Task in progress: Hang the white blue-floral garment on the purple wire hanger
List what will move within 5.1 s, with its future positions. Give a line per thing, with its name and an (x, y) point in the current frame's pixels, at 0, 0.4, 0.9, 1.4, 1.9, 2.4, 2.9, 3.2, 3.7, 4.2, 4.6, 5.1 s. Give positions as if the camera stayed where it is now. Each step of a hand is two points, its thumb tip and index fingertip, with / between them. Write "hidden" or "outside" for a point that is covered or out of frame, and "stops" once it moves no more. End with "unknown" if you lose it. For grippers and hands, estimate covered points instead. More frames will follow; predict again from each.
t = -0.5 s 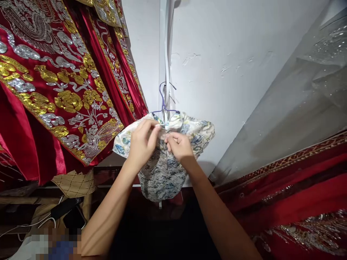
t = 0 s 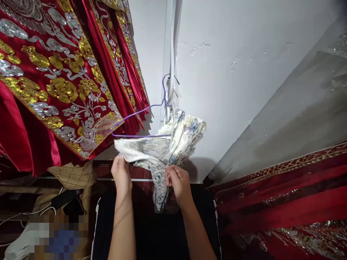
white blue-floral garment: (165, 157) (169, 173) (168, 187) (154, 171) (160, 163) (175, 158) (165, 162) (174, 150) (170, 212) (168, 162) (165, 154) (164, 155)
purple wire hanger: (162, 107) (162, 107) (162, 107) (162, 107) (163, 107) (164, 102) (162, 103) (147, 96) (158, 155) (191, 105) (183, 108) (193, 102)
left hand: (124, 154)/(125, 156) (151, 166)/(154, 167) (157, 179)/(159, 184) (125, 157)/(123, 161) (135, 125)/(142, 118) (128, 112)/(129, 110) (136, 115)/(137, 113) (139, 109)/(138, 111) (178, 152)/(176, 148) (135, 148)/(147, 147) (154, 155)/(154, 150) (150, 153)/(153, 149)
right hand: (167, 167)/(166, 177) (176, 170)/(170, 179) (172, 160)/(171, 162) (180, 140)/(174, 141) (195, 140)/(194, 120) (217, 126)/(233, 125) (216, 123)/(203, 124) (248, 102)/(209, 106) unknown

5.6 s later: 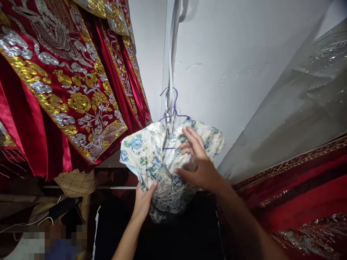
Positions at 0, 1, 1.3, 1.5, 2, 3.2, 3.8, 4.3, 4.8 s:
white blue-floral garment: (167, 168) (167, 164) (170, 160) (169, 157) (167, 162) (174, 192) (164, 180) (161, 171) (170, 167)
purple wire hanger: (175, 116) (175, 116) (175, 116) (175, 116) (175, 116) (175, 116) (175, 116) (175, 116) (184, 117)
left hand: (153, 181)/(149, 175) (166, 193)/(167, 190) (167, 191)/(168, 194) (170, 186)/(171, 186) (163, 129)/(165, 130) (167, 173)/(169, 175) (149, 181)/(145, 187) (135, 154)/(133, 157) (139, 141)/(132, 146)
right hand: (175, 168)/(184, 131) (167, 193)/(164, 199) (178, 149)/(175, 153) (183, 132)/(178, 136) (174, 148)/(174, 155) unknown

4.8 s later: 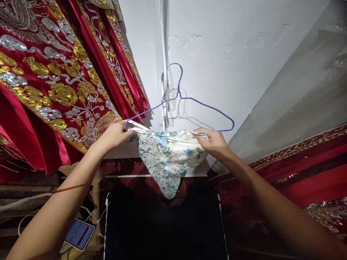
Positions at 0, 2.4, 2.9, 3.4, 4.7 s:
white blue-floral garment: (168, 156) (171, 187) (135, 200) (166, 153) (149, 151)
purple wire hanger: (178, 101) (153, 142) (140, 138) (162, 94) (160, 101)
left hand: (135, 132)/(129, 137) (167, 143)/(161, 146) (163, 134)/(165, 120) (134, 153)/(143, 149) (149, 182)/(149, 167)
right hand: (196, 136)/(191, 136) (209, 222)/(191, 211) (155, 157)/(155, 126) (180, 119)/(188, 94) (164, 166)/(165, 177)

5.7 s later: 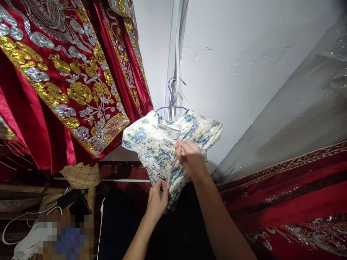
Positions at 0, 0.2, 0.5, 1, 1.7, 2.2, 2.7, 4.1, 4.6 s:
white blue-floral garment: (167, 152) (164, 152) (168, 156) (167, 147) (171, 172) (177, 195) (157, 171) (166, 167) (181, 160)
left hand: (169, 186)/(169, 190) (170, 188)/(170, 192) (163, 145)/(163, 133) (125, 113)/(129, 115) (152, 168)/(155, 172) (170, 187)/(176, 182) (136, 173)/(133, 177) (144, 118)/(151, 116) (141, 117)/(142, 116)
right hand: (175, 139)/(173, 147) (176, 116)/(173, 126) (175, 130)/(171, 141) (171, 150)/(169, 160) (181, 176)/(173, 182) (175, 180)/(175, 180) (180, 136)/(176, 127) (197, 148)/(196, 128) unknown

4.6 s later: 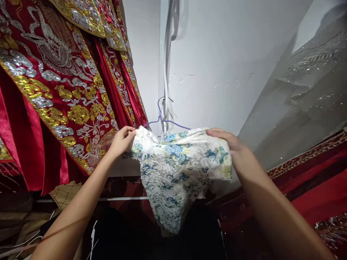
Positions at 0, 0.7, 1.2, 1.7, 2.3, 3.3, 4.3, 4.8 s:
white blue-floral garment: (175, 172) (162, 203) (120, 214) (162, 169) (162, 173) (170, 165) (161, 170) (163, 201)
purple wire hanger: (160, 121) (143, 155) (148, 153) (178, 112) (173, 125) stops
left hand: (135, 131)/(137, 130) (149, 143)/(151, 143) (162, 136)/(174, 138) (135, 173)/(141, 167) (164, 202)/(162, 190) (171, 205)/(174, 209) unknown

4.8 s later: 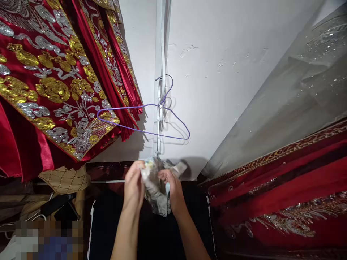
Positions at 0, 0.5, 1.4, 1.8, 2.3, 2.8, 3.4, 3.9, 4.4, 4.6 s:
white blue-floral garment: (157, 186) (162, 186) (164, 164) (165, 165) (177, 165) (173, 205) (136, 166) (158, 161) (148, 155) (146, 157)
purple wire hanger: (161, 108) (161, 108) (174, 109) (172, 109) (168, 109) (158, 132) (141, 108) (158, 107) stops
left hand: (142, 166)/(146, 171) (151, 170)/(145, 179) (132, 129)/(132, 132) (137, 126)/(148, 118) (138, 115)/(134, 121) (163, 127)/(164, 132) (113, 101)/(131, 111) (115, 148)/(125, 140) (135, 156)/(128, 148) (129, 164)/(114, 156)
right hand: (169, 172)/(161, 179) (164, 163)/(165, 164) (191, 148)/(187, 148) (199, 148)/(201, 130) (211, 118)/(201, 124) (177, 166)/(172, 170) (176, 130)/(176, 107) (189, 148)/(177, 140) (157, 161)/(158, 170) (161, 165)/(162, 175)

